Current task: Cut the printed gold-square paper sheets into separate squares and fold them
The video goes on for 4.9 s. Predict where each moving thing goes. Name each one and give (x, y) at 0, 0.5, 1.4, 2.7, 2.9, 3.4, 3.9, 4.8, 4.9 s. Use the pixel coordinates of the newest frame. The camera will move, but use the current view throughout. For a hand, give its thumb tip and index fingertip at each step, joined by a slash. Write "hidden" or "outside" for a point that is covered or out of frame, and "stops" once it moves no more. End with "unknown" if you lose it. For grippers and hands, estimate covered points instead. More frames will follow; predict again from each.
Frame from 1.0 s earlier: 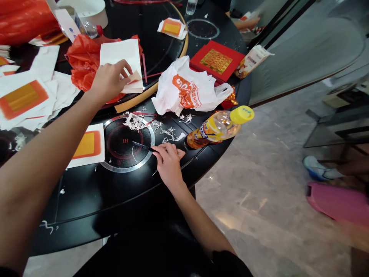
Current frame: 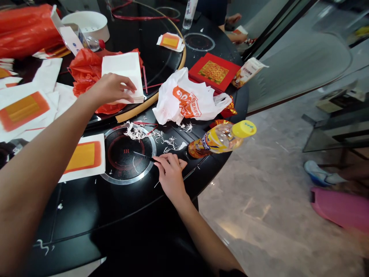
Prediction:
white paper sheet with orange-bordered gold squares: (123, 71) (123, 72) (118, 61) (88, 238) (87, 233) outside (116, 246) (101, 212) (101, 211)
left hand: (139, 98)/(133, 92) (137, 98)/(134, 93) (99, 65)/(103, 62) (21, 260)/(33, 241) (33, 255)/(40, 236) (78, 256)/outside (97, 255)/(103, 255) (86, 241)/(91, 230) (85, 242)/(91, 234)
right hand: (157, 161)/(153, 159) (157, 161)/(153, 159) (156, 160)/(153, 156) (121, 225)/(128, 209) (117, 224)/(125, 207) outside (154, 247)/(139, 236) (123, 204)/(134, 207) (123, 202)/(134, 205)

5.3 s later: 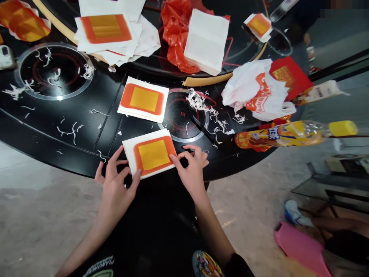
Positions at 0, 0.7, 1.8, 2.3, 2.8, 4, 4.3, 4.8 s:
white paper sheet with orange-bordered gold squares: (152, 154) (150, 154) (149, 151) (152, 151) (152, 173) (156, 155) stops
slim black utility knife: (202, 129) (202, 129) (202, 129) (202, 129) (202, 129) (216, 153) (206, 154) (200, 154)
left hand: (140, 170)/(137, 175) (139, 171)/(135, 179) (165, 183)/(167, 163) (159, 183)/(160, 161) (134, 198)/(151, 191) (170, 143)/(170, 139) stops
right hand: (172, 153)/(176, 162) (172, 150)/(175, 159) (171, 153)/(167, 143) (160, 185)/(169, 165) (176, 197)/(165, 195) (216, 153)/(211, 150) (207, 153)/(202, 153) (201, 154)/(197, 153)

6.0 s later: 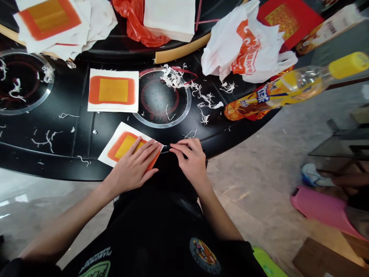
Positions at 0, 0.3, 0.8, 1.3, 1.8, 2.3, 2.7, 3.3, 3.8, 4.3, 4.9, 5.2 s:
white paper sheet with orange-bordered gold squares: (130, 151) (130, 150) (130, 151) (131, 153) (130, 152) (130, 152) (130, 152) (129, 152) (131, 157) (132, 161) (129, 162) (128, 160)
slim black utility knife: (172, 147) (171, 146) (170, 145) (167, 144) (165, 141) (161, 139) (160, 139) (155, 134) (153, 138) (152, 146) (149, 144) (146, 145)
left hand: (158, 169)/(163, 147) (158, 170)/(162, 147) (152, 161)/(164, 147) (150, 161)/(159, 140) unknown
right hand: (173, 147)/(168, 146) (173, 146)/(168, 145) (173, 144)/(167, 145) (170, 144)/(165, 145) (169, 140)/(162, 143) (164, 137)/(159, 139) (164, 136)/(158, 139) (158, 131)/(152, 135) (154, 136)/(150, 139) (154, 144)/(149, 147) (151, 143)/(147, 146) (150, 144)/(145, 148)

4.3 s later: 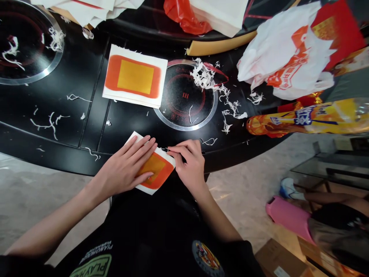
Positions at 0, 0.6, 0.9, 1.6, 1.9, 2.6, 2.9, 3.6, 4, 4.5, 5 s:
slim black utility knife: (171, 150) (169, 147) (168, 148) (167, 146) (166, 141) (165, 139) (164, 138) (162, 136) (160, 140) (151, 136) (195, 127)
left hand: (153, 173)/(158, 144) (149, 169)/(155, 143) (147, 170)/(152, 144) (145, 168)/(153, 145) (145, 169)/(152, 145) (141, 167)/(144, 143) (140, 168)/(144, 145) (139, 165)/(145, 145) (140, 166)/(143, 144) (139, 167)/(145, 146) (140, 165)/(146, 145)
right hand: (172, 147)/(166, 150) (169, 145)/(164, 148) (168, 146)/(162, 150) (166, 142)/(160, 145) (160, 137)/(155, 142) (157, 135)/(152, 140) (157, 133)/(152, 137) (155, 133)/(150, 137) (153, 135)/(146, 139) (149, 128)/(142, 133) (189, 124)/(187, 120)

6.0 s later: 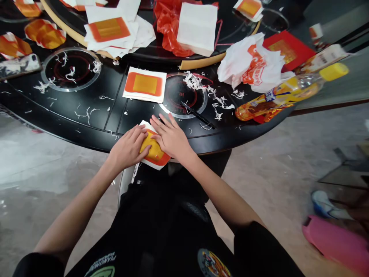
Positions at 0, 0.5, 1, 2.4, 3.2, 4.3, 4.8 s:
white paper sheet with orange-bordered gold squares: (150, 145) (153, 144) (120, 44) (147, 83) (153, 83) stops
slim black utility knife: (198, 115) (198, 115) (198, 115) (193, 115) (189, 118) (187, 118) (186, 117)
left hand: (149, 145)/(150, 136) (133, 155)/(152, 143) (116, 80)/(117, 69) (124, 98)/(139, 88) (187, 49)/(188, 34) (201, 52)/(189, 39) (211, 51)/(189, 32)
right hand: (148, 134)/(145, 120) (167, 145)/(168, 123) (153, 164)/(149, 159) (198, 115)/(196, 113) stops

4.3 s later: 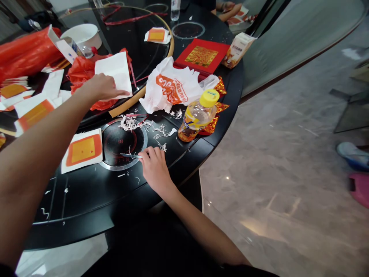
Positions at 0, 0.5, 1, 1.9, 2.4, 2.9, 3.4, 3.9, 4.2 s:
left hand: (126, 97)/(111, 92) (133, 93)/(109, 87) (130, 89)/(107, 87) unknown

